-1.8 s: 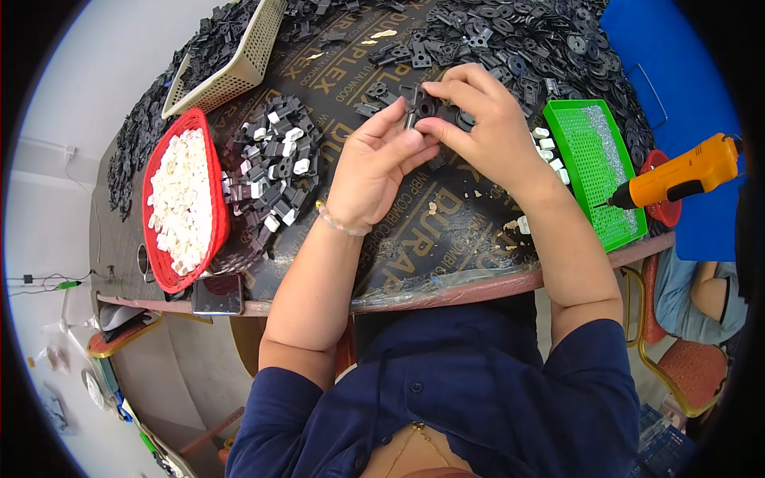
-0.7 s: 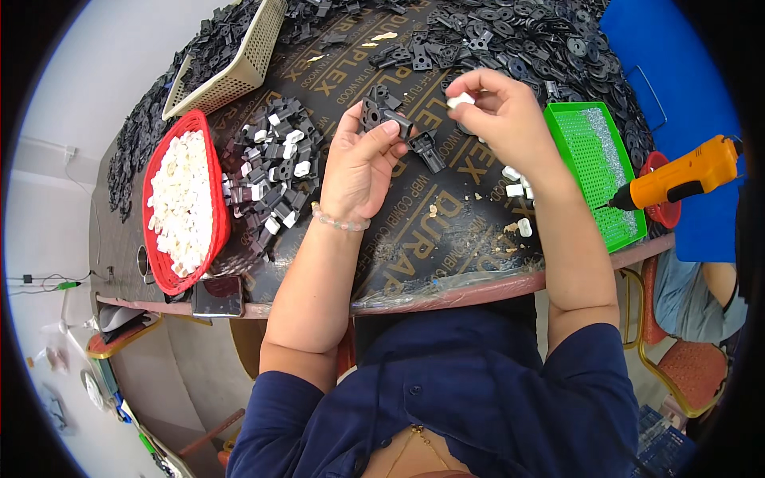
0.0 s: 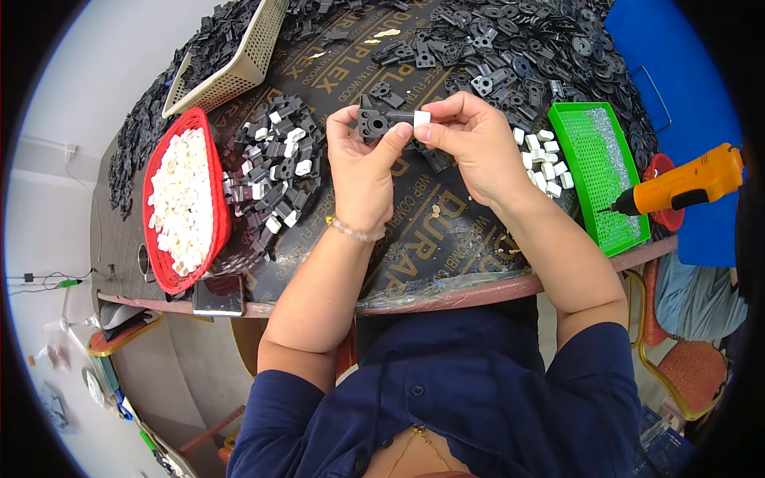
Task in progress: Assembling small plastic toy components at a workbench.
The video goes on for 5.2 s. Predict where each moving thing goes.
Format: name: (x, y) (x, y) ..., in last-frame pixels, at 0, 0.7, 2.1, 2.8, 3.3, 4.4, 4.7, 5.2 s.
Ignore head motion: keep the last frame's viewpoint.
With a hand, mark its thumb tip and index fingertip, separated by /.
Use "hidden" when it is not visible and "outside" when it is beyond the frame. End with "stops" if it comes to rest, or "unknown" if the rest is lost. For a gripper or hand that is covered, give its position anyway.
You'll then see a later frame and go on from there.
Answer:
black plastic bracket: (378, 122) (263, 137) hidden hidden hidden hidden hidden hidden
small white plastic cap: (422, 119) (266, 165) hidden hidden hidden hidden hidden hidden
black plastic bracket: (435, 157) hidden (439, 143) (429, 126) (431, 122) (383, 114) (387, 115) (390, 114)
black plastic bracket half: (385, 93) (385, 93) (399, 122) (410, 115) hidden hidden hidden hidden
left hand: (405, 123)/(371, 105) (334, 128)/(371, 113) (422, 157)/(417, 137) (408, 127)/(416, 114) (427, 145)/(436, 115) (395, 123)/(378, 99) (405, 126)/(379, 102) (403, 122)/(392, 100)
right hand: (420, 127)/(422, 110) (271, 188)/(264, 126) (442, 147)/(436, 123) (435, 134)/(430, 101) (440, 130)/(434, 103) (431, 134)/(424, 119) (429, 130)/(427, 113) (415, 140)/(416, 102)

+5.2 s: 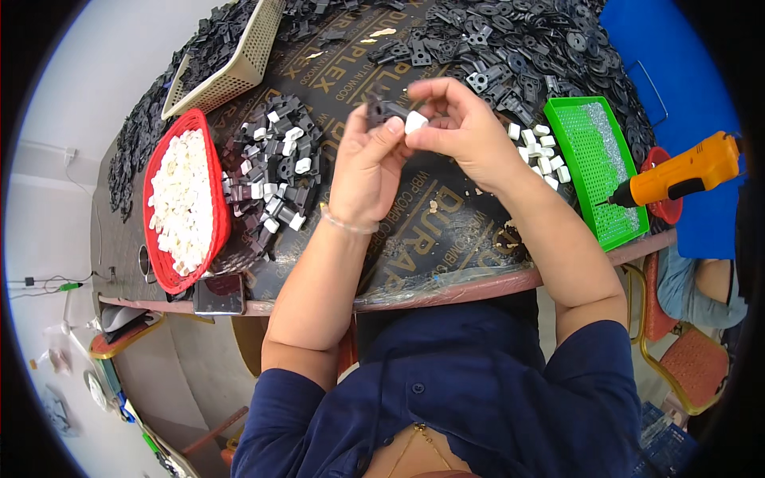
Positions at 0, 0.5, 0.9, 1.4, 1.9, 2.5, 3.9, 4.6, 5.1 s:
black plastic bracket: (385, 111) (260, 120) hidden hidden hidden hidden hidden hidden hidden
small white plastic cap: (415, 122) (256, 141) hidden hidden hidden hidden hidden hidden hidden
black plastic bracket: hidden hidden (403, 129) (412, 138) (414, 115) (433, 119) (421, 116) (443, 129) (404, 106)
left hand: (398, 119)/(387, 98) (323, 123)/(356, 108) (329, 122)/(355, 113) (399, 144)/(410, 127) (427, 138)/(413, 116) (427, 133)/(429, 104) (403, 125)/(411, 109) (437, 153)/(435, 138) (402, 125)/(404, 117)
right hand: (410, 137)/(411, 100) (254, 162)/(262, 115) (365, 40)/(364, 32) (467, 60)/(468, 42) (497, 65)/(493, 53) (442, 135)/(447, 108) (435, 153)/(427, 94) (457, 123)/(452, 117) (515, 132)/(522, 116)

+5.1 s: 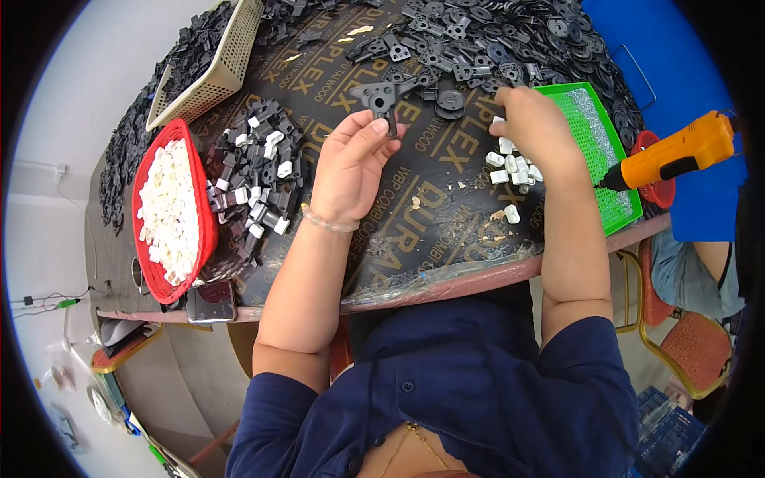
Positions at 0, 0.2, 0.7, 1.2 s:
black plastic bracket: (380, 102) (360, 102) (357, 115) (366, 119)
small white plastic cap: (497, 122) (481, 116) (411, 126) (407, 132)
left hand: (379, 121)/(381, 113) (370, 121)/(364, 105) (385, 123)/(351, 100) (395, 132)/(361, 102)
right hand: (498, 121)/(505, 105) (489, 121)/(486, 106) (411, 134)/(406, 114) (403, 139)/(406, 127)

